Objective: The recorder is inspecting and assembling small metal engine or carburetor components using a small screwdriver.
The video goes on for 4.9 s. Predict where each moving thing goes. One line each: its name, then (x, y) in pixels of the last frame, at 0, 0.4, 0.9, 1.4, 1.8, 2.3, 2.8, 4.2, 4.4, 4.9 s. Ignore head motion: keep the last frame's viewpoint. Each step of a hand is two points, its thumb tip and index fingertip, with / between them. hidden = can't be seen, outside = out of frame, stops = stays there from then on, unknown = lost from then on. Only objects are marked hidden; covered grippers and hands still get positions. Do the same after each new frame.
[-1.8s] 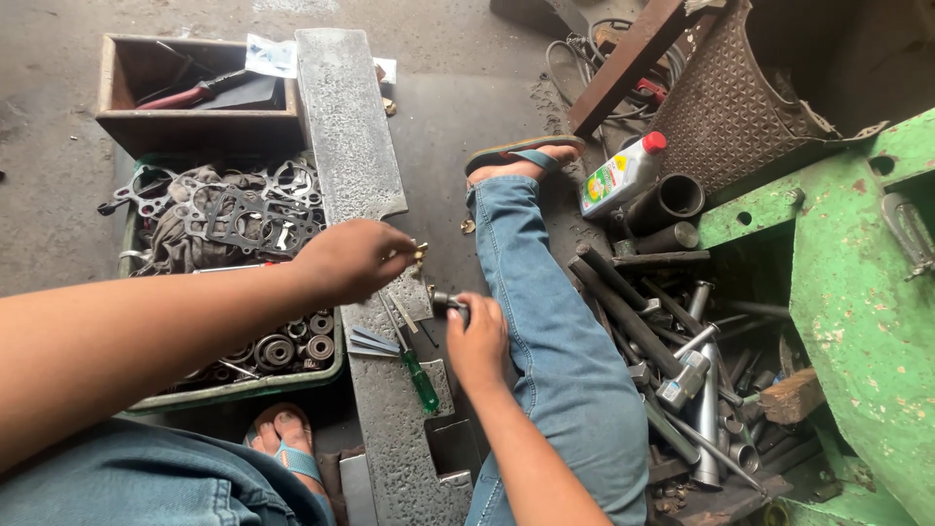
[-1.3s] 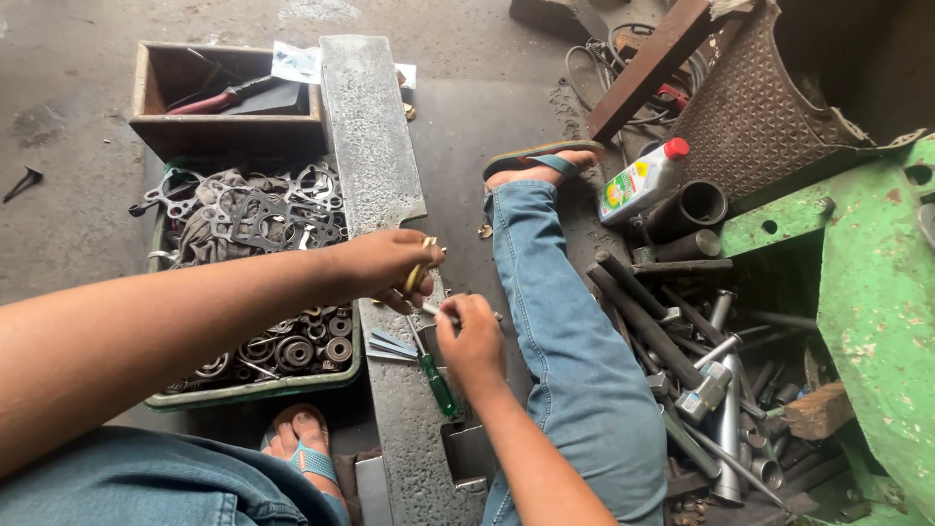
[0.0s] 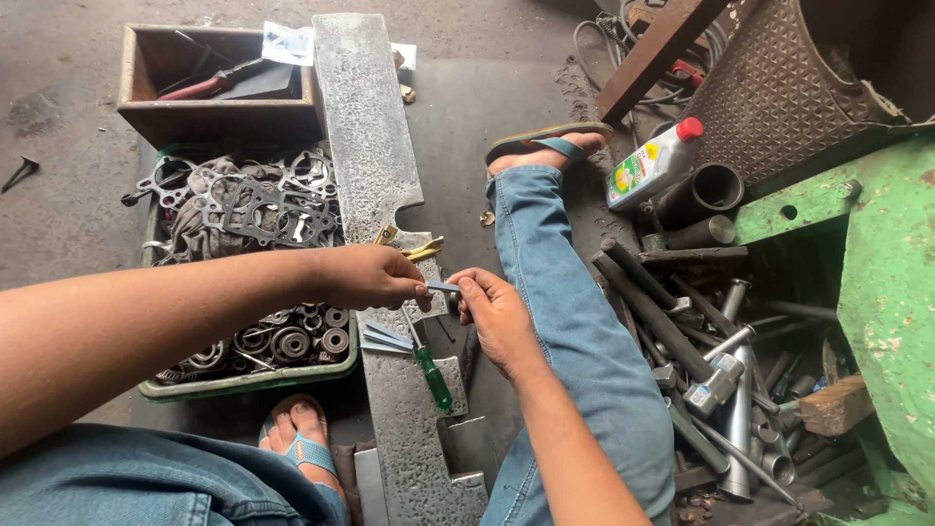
slim brass piece: hidden (410, 285) (406, 292) (416, 297) (424, 302) (431, 298) (426, 299) (417, 312) stops
thin blue-grey steel strip: (443, 286) (435, 289) (433, 296) (458, 270) (454, 261) (446, 264) (439, 268) (431, 277) stops
left hand: (424, 292)/(423, 312) (415, 302)/(421, 306) (413, 308)/(410, 309) (434, 273)/(429, 295) (444, 270)/(461, 283) (441, 285)/(465, 277) (445, 270)/(454, 287) (435, 286)/(440, 290) (436, 286)/(443, 287) (434, 291)/(440, 295)
right hand: (461, 280)/(445, 289) (454, 284)/(447, 287) (449, 293)/(444, 295) (448, 281)/(473, 240) (395, 336)/(474, 236) (405, 326)/(468, 236) (404, 330)/(449, 247) (402, 339)/(438, 248) (402, 334)/(438, 249) (409, 335)/(434, 255)

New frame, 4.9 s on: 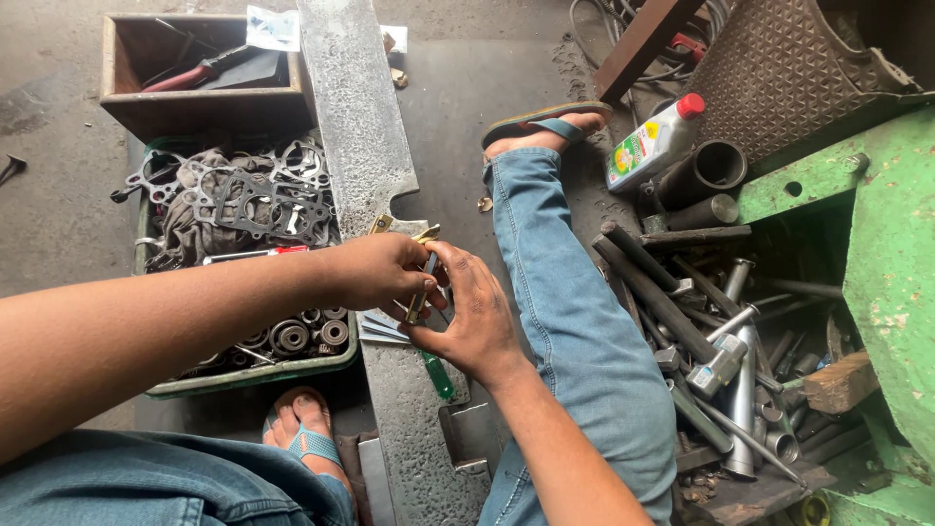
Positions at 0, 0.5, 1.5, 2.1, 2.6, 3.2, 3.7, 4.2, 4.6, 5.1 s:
slim brass piece: (416, 302) (413, 296) (415, 302) (414, 307) (414, 305) (414, 306) (413, 307) (425, 254) (436, 269) (452, 281)
left hand: (434, 279)/(441, 284) (430, 275)/(428, 282) (430, 277)/(428, 286) (428, 281)/(430, 289) (428, 284)/(438, 282) (432, 288)/(439, 274) (428, 294)/(442, 284) (419, 280)/(422, 254) (428, 284)/(424, 262) (439, 291)/(441, 270)
right hand: (410, 326)/(432, 243) (419, 313)/(426, 232) (415, 330)/(431, 238) (413, 331)/(429, 243) (412, 331)/(425, 244) (398, 332)/(436, 254) (398, 333)/(431, 259) (425, 292)/(441, 245) (459, 266)/(415, 257) (460, 278)/(422, 252)

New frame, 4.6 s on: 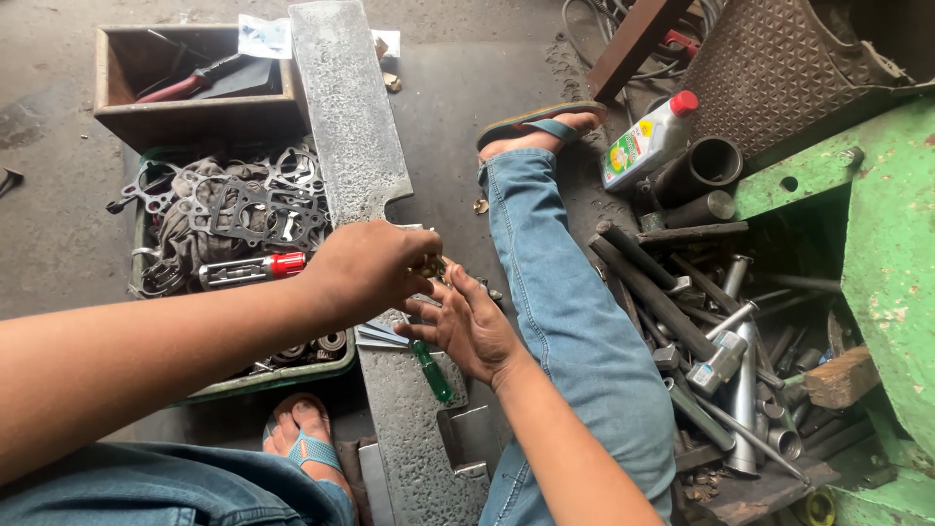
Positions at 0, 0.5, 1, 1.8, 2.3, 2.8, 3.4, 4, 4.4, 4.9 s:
green-handled screwdriver: (422, 352) (422, 352) (422, 352) (422, 352) (422, 352) (412, 328) (432, 261) (445, 259) (439, 265) (444, 275)
slim brass piece: (434, 267) (450, 280) (462, 270) (455, 256) (421, 214) (377, 216) (379, 208) (381, 205) (383, 200) (383, 212)
left hand: (426, 282)/(422, 261) (437, 289)/(438, 269) (446, 279)/(451, 259) (452, 269)/(447, 247) (423, 222)/(427, 209) (388, 215)/(387, 204) (376, 187)/(392, 225) (382, 179)/(377, 222) (382, 189)/(388, 209) (379, 201)/(378, 208)
right hand: (456, 264)/(412, 257) (457, 276)/(420, 251) (470, 264)/(440, 232) (469, 257)/(438, 233) (459, 261)/(447, 224) (413, 353)/(442, 338) (452, 281)/(453, 273) (443, 285)/(448, 269) (440, 283)/(437, 277) (447, 280)/(433, 269)

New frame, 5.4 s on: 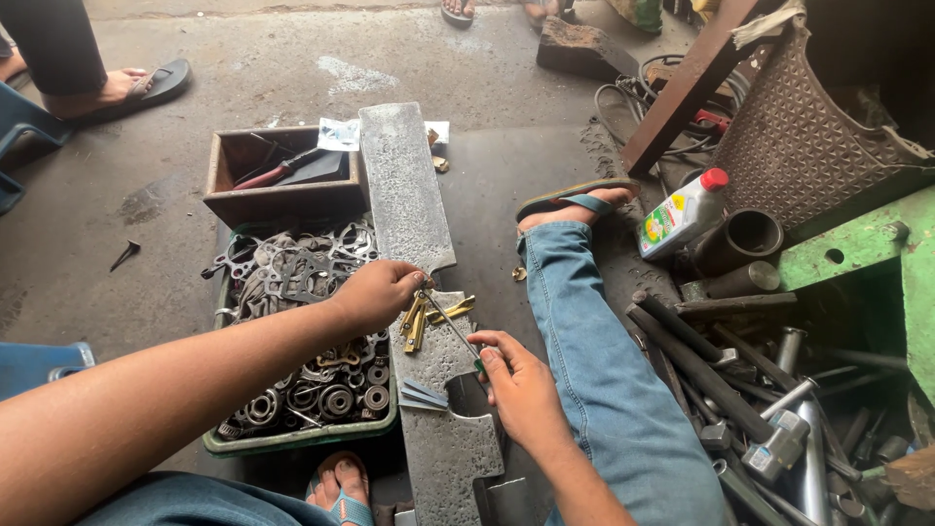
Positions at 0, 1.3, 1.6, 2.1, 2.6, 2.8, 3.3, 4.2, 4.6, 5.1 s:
green-handled screwdriver: (478, 359) (478, 356) (469, 353) (466, 367) (468, 352) (459, 356) (465, 352) stops
left hand: (421, 278)/(423, 282) (420, 281)/(421, 284) (422, 282)/(422, 286) (422, 280)/(422, 285) (438, 294)/(421, 280) stops
right hand: (483, 353)/(469, 340) (482, 353)/(471, 344) (469, 361)/(468, 343) stops

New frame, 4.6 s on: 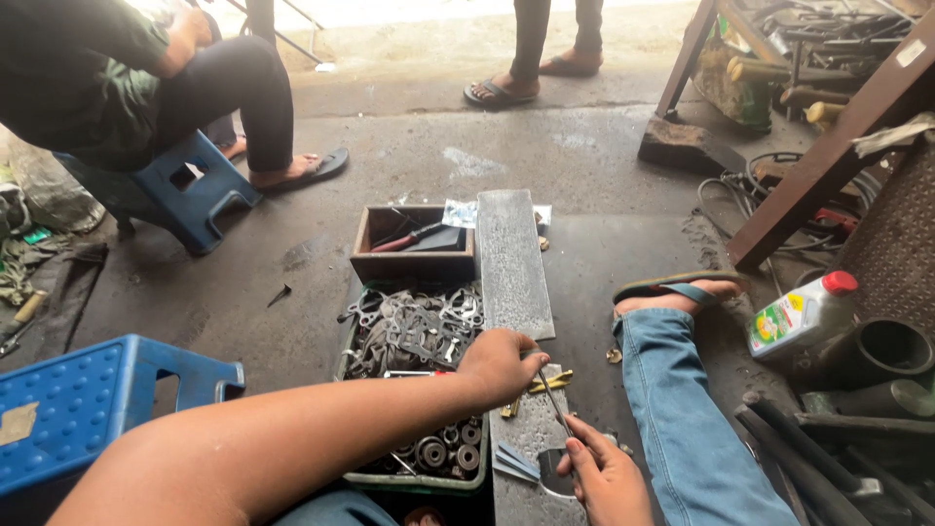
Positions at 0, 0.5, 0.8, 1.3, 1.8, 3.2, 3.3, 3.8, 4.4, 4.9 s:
green-handled screwdriver: (567, 428) (568, 432) (568, 432) (571, 435) (576, 426) (558, 434) (555, 434) (556, 434) (557, 437) (548, 444)
left hand: (545, 358)/(535, 356) (543, 361)/(533, 357) (544, 363)/(534, 357) (544, 361)/(533, 357) (525, 314)/(534, 338) (524, 327)/(536, 332) (525, 327)/(535, 330) (522, 327)/(535, 331) (530, 333)/(548, 336) (533, 333)/(553, 336)
right hand: (569, 443)/(565, 420) (568, 444)/(564, 419) (569, 445)/(566, 418) (571, 443)/(567, 417) (577, 437)/(567, 409) (549, 450)/(550, 409) (545, 451)/(546, 409) (546, 452)/(546, 410) (551, 448)/(548, 411) (546, 450)/(541, 435)

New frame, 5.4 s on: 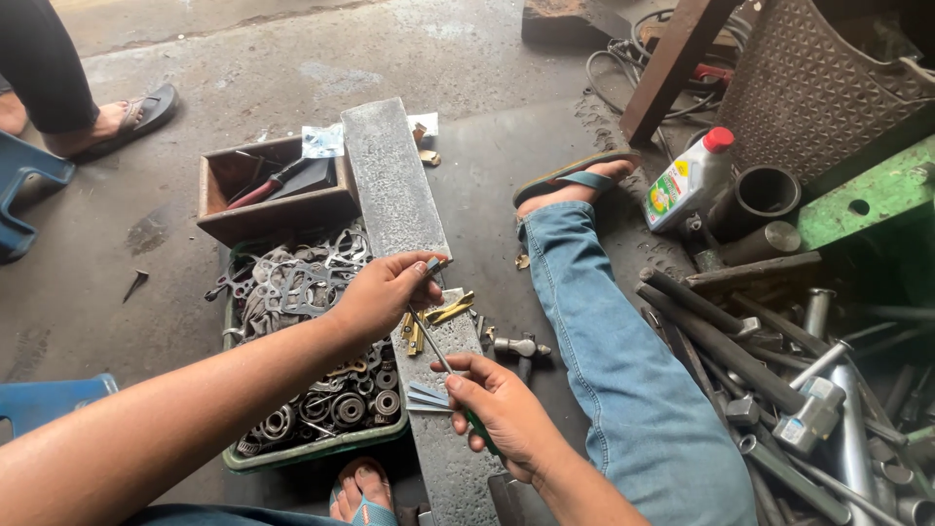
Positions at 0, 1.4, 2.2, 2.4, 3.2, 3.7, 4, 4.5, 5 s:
slim brass piece: (425, 281) hidden (422, 301) (423, 303) (424, 294) (427, 298) (415, 303) (412, 305) (420, 287)
thin blue-grey steel strip: (432, 267) (434, 278) (432, 287) (432, 291) (432, 281) (435, 283) (426, 289) (426, 286) (426, 275)
left hand: (425, 265)/(448, 262) (428, 278)/(448, 278) (425, 282)/(445, 287) (425, 286)/(442, 291) (425, 276)/(449, 278) (427, 280)/(452, 275) (419, 284)/(440, 285) (421, 286)/(434, 278) (413, 275)/(441, 264)
right hand: (448, 379)/(433, 370) (451, 386)/(439, 353) (457, 384)/(441, 359) (456, 384)/(440, 361) (458, 383)/(444, 357) (463, 381)/(445, 360) (460, 384)/(442, 364) (458, 386)/(442, 363) (460, 397)/(451, 362)

